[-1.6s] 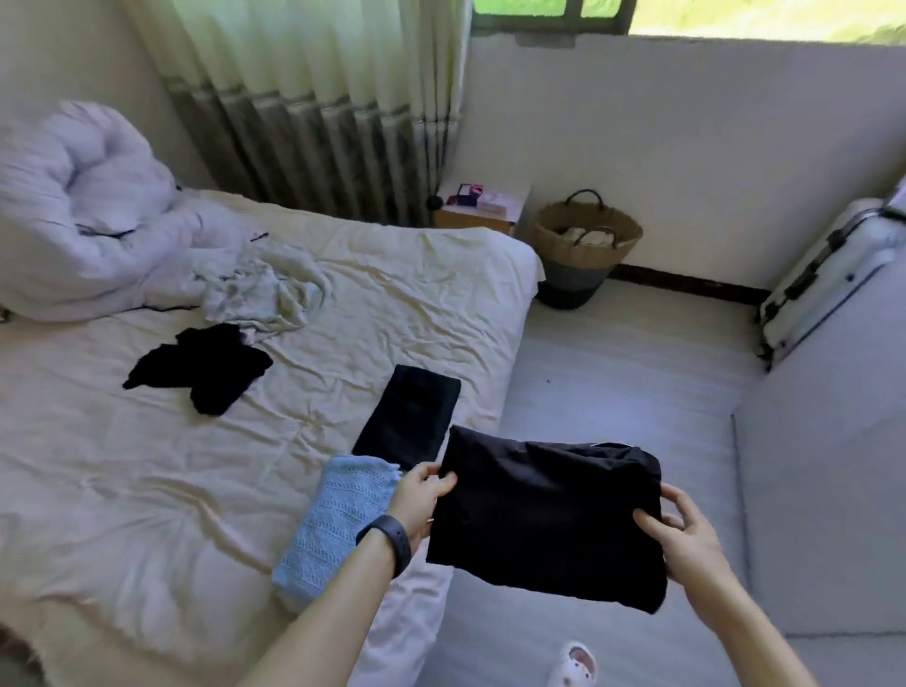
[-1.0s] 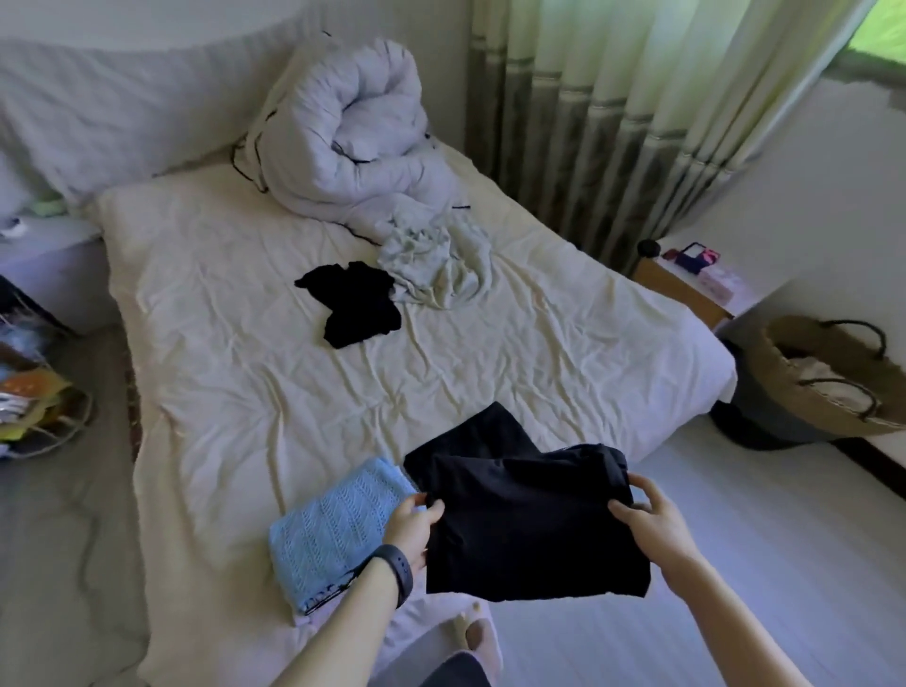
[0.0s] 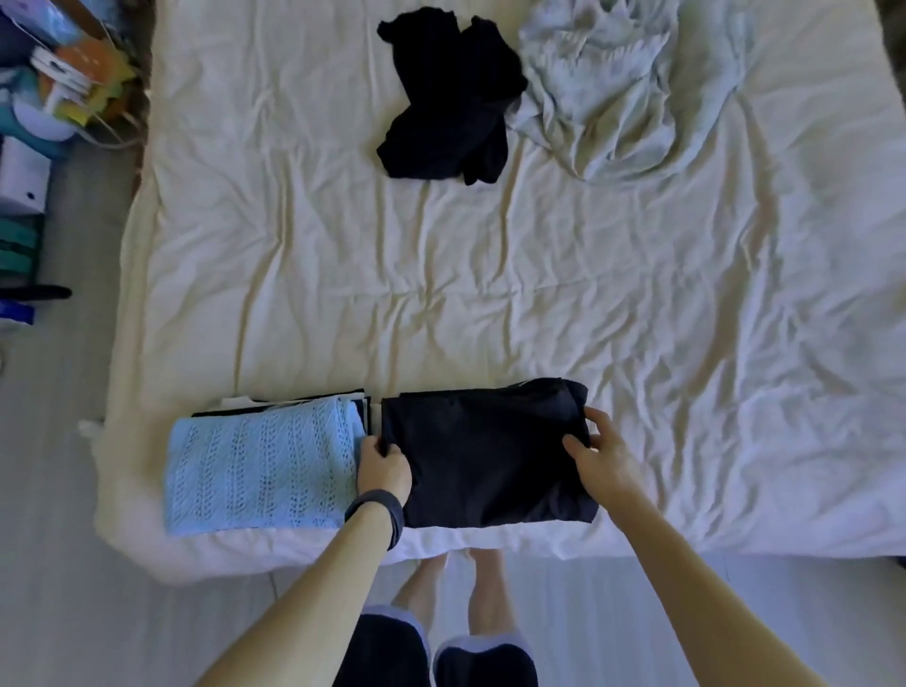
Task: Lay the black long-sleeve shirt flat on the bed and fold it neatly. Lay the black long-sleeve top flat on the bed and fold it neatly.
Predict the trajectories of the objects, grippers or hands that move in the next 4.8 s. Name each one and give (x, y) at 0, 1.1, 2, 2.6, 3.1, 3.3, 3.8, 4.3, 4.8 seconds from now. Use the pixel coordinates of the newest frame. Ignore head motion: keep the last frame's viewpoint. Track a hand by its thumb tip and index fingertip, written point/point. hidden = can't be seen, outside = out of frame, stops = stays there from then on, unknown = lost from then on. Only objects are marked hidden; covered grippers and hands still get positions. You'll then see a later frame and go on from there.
left hand: (387, 449)/(389, 445) (464, 443)/(450, 400) (454, 441)/(452, 390) (2, 600)/(24, 533) outside outside outside outside outside
right hand: (569, 434)/(576, 407) (510, 428)/(522, 391) (531, 445)/(565, 405) (191, 682)/(183, 615) outside outside outside outside outside

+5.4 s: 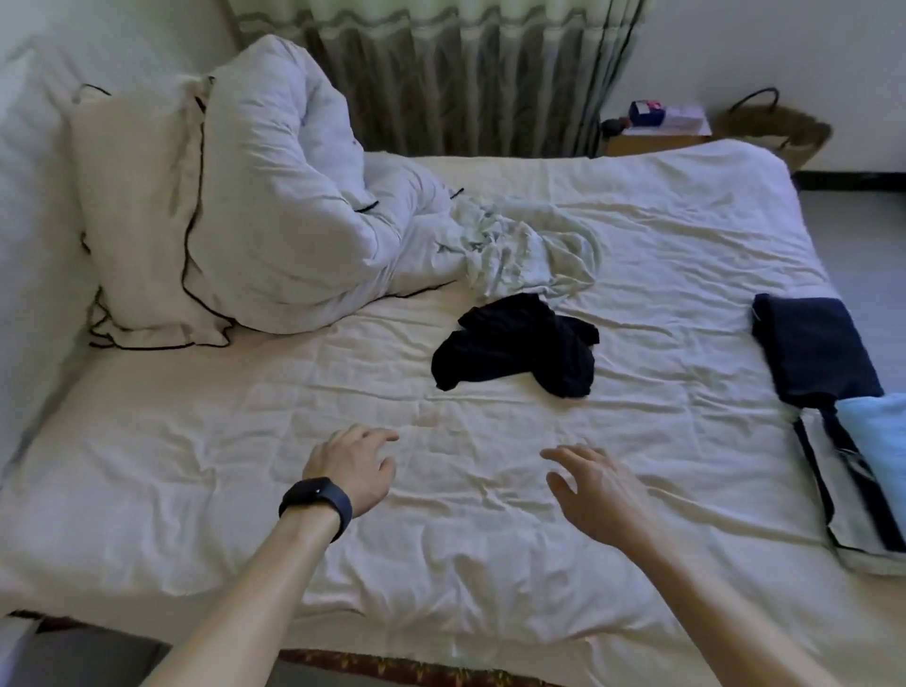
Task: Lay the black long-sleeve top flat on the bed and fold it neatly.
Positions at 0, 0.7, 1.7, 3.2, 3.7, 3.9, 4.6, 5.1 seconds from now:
black long-sleeve shirt: (517, 344) (519, 346) (231, 408) (131, 194) (178, 225) (187, 203) (68, 205) (154, 271)
left hand: (389, 451)/(396, 428) (416, 481)/(412, 447) (153, 376)/(194, 344) outside outside outside outside outside
right hand: (549, 468)/(542, 442) (534, 390)/(555, 383) (157, 332)/(121, 335) outside (28, 36)/(42, 21) (120, 103)/(122, 96) outside (76, 90)/(71, 78)

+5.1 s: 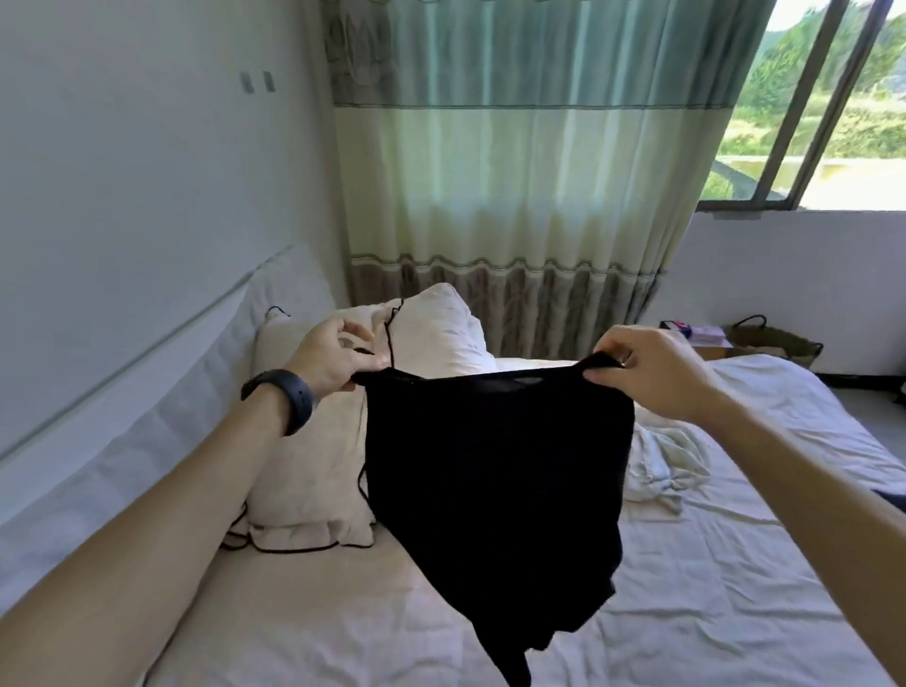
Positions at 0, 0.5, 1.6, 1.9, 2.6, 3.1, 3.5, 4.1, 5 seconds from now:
black long-sleeve shirt: (498, 489) (530, 496) (579, 528) (551, 495) (507, 488) (487, 493) (455, 514) (442, 526) (462, 549)
left hand: (384, 361)/(371, 345) (423, 375)/(421, 389) (587, 340)/(563, 344) (503, 362)/(471, 359) (387, 354)/(393, 343) (413, 379)/(412, 372) (397, 428)/(387, 442) (385, 397)/(348, 393) (363, 514)/(358, 505)
right hand: (583, 374)/(592, 368) (611, 379)/(640, 393) (587, 432)/(587, 434) (694, 448)/(681, 445) (652, 407)/(645, 397) (607, 409)/(605, 414) (619, 418)/(613, 433) (607, 458)/(596, 475) (653, 451)/(655, 479)

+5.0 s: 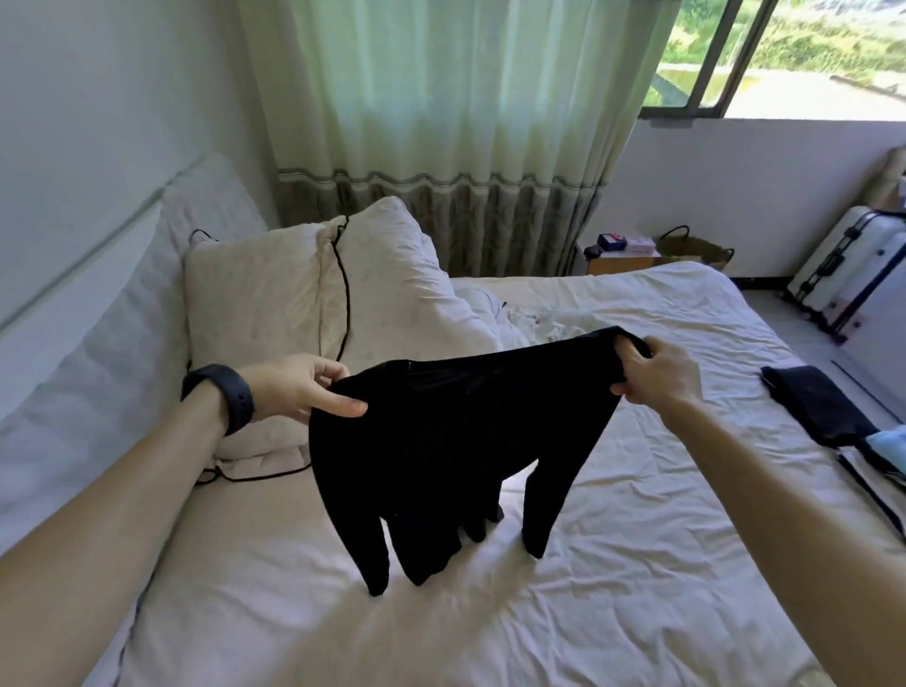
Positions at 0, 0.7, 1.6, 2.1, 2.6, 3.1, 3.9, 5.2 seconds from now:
black long-sleeve shirt: (453, 439) (513, 507) (535, 636) (471, 570) (466, 555) (467, 569) (475, 574) (473, 586)
left hand: (364, 413)/(351, 410) (385, 499)/(370, 476) (342, 526)/(339, 524) (381, 466)/(376, 468) (385, 445)/(377, 449) (412, 580)/(401, 549) outside outside
right hand: (620, 335)/(622, 359) (720, 399)/(720, 401) (699, 470)/(709, 488) (551, 456)/(553, 457) (519, 437)/(524, 440) (508, 587)/(530, 559) outside outside

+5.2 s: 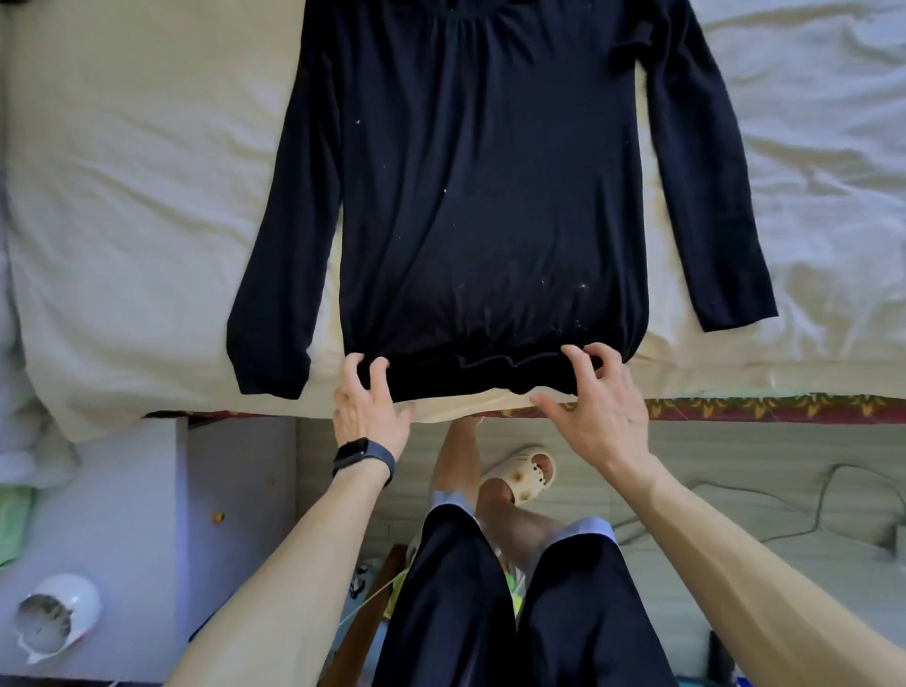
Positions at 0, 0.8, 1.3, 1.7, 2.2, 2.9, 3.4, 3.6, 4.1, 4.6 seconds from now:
black long-sleeve shirt: (491, 191) (502, 196) (500, 222) (497, 208) (494, 195) (534, 123) (526, 116) (574, 52) (631, 72) (657, 54)
left hand: (410, 412)/(382, 374) (302, 431)/(301, 378) (341, 452)/(360, 407) (398, 397)/(397, 387) (469, 262)/(457, 214) (627, 142)/(631, 84) (693, 20)/(691, 3) (725, 39)/(724, 28) (713, 20)/(703, 14) outside/(775, 12)
right hand: (538, 396)/(569, 354) (734, 443)/(715, 404) (680, 475)/(646, 431) (610, 396)/(620, 403) (579, 281)/(595, 237) outside outside outside outside outside

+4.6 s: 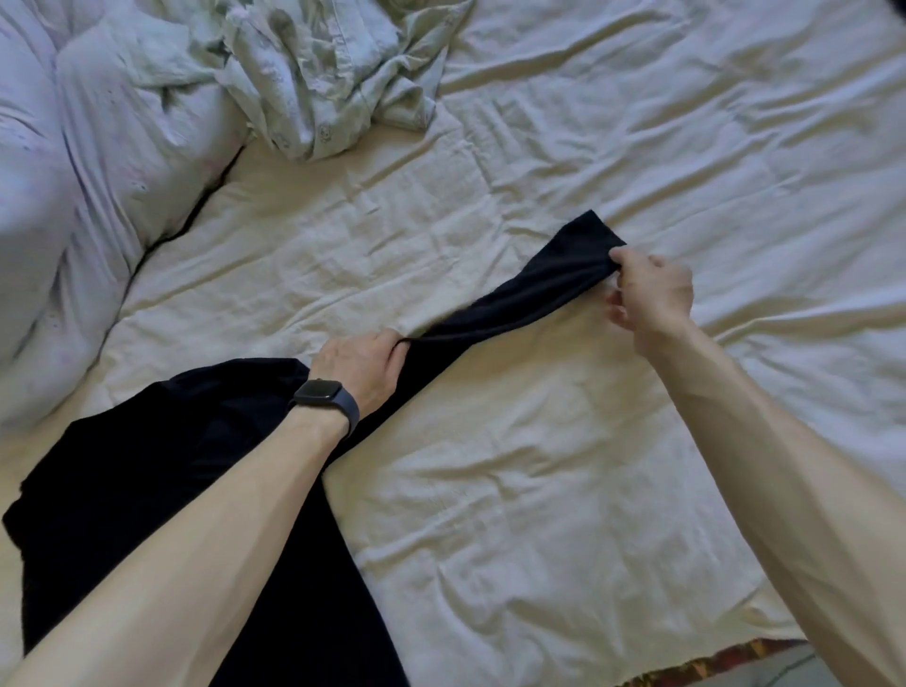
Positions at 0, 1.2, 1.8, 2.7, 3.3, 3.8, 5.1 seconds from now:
black long-sleeve shirt: (234, 545) (226, 409) (212, 485) (236, 483) (266, 444) (290, 381) (103, 663)
left hand: (402, 337)/(393, 344) (546, 265)/(534, 256) (402, 318)/(401, 317) (518, 390)/(509, 391) (625, 315)/(617, 310) (667, 278)/(660, 273) (349, 406)/(361, 403)
right hand: (619, 255)/(618, 273) (653, 234)/(671, 224) (681, 292)/(687, 277) (659, 372)/(661, 374) (703, 354)/(708, 362) (710, 331)/(715, 348) (501, 365)/(493, 336)

